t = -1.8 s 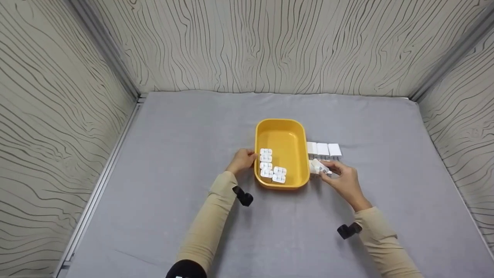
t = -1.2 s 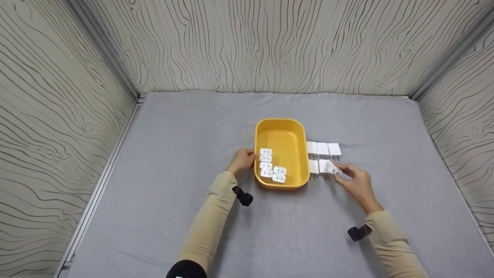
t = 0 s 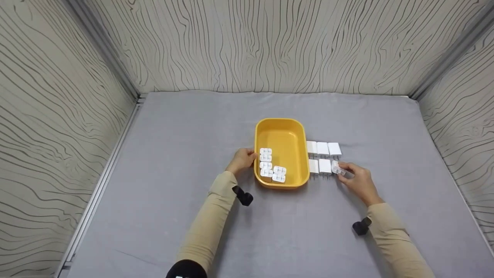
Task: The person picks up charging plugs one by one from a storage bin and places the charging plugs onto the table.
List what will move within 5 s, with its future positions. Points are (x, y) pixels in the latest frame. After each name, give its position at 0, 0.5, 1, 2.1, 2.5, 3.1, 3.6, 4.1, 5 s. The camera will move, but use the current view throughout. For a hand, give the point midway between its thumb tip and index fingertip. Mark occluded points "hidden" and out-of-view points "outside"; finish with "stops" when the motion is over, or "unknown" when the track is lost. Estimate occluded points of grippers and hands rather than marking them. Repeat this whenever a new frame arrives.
left hand: (265, 161) (265, 161) (266, 161) (264, 161) (263, 161) (262, 162) (262, 160) (273, 162) (276, 157)
right hand: (345, 177) (345, 176) (345, 177) (337, 176) (324, 175) (312, 165) stops

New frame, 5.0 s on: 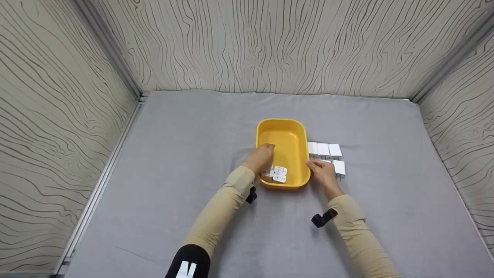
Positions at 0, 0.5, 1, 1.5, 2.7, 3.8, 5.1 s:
white charging plug: hidden hidden hidden hidden hidden (267, 140) (251, 137)
left hand: (277, 157) (277, 162) (277, 162) (278, 161) (279, 156) (274, 146) (257, 145)

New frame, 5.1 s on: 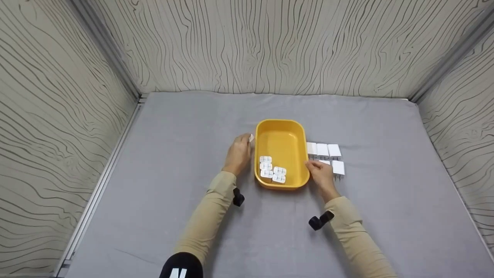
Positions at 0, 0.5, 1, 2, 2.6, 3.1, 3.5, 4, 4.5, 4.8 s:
left hand: (256, 146) (257, 150) (257, 151) (257, 155) (258, 154) (260, 151) (267, 152) (273, 155) (279, 161) (278, 166)

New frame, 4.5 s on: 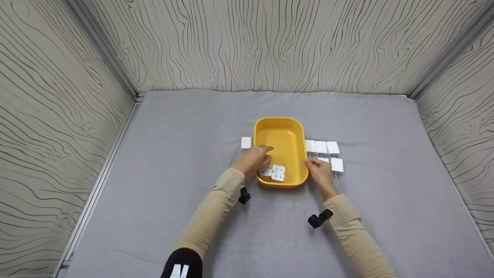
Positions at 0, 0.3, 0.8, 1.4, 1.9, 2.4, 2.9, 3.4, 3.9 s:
left hand: (278, 159) (277, 164) (275, 169) (277, 167) (277, 167) (276, 168) (278, 166) (279, 161) (277, 156)

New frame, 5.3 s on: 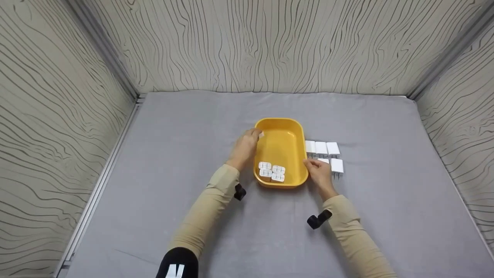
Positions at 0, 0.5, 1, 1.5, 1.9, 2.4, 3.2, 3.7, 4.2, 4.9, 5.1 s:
white charging plug: (260, 135) (256, 135) (250, 137) (246, 137) (239, 137) (238, 138) (237, 139) stops
left hand: (263, 144) (261, 142) (255, 145) (251, 147) (244, 147) (244, 149) (246, 152) (246, 154) (248, 156) (257, 154) (263, 154)

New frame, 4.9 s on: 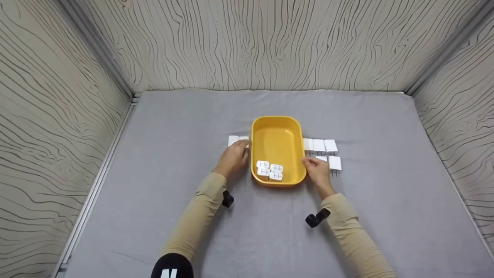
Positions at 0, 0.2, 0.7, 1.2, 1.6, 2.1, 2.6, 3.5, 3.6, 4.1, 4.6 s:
left hand: (255, 153) (261, 152) (272, 164) (273, 168) (273, 171) (270, 174) (270, 174) (272, 172) stops

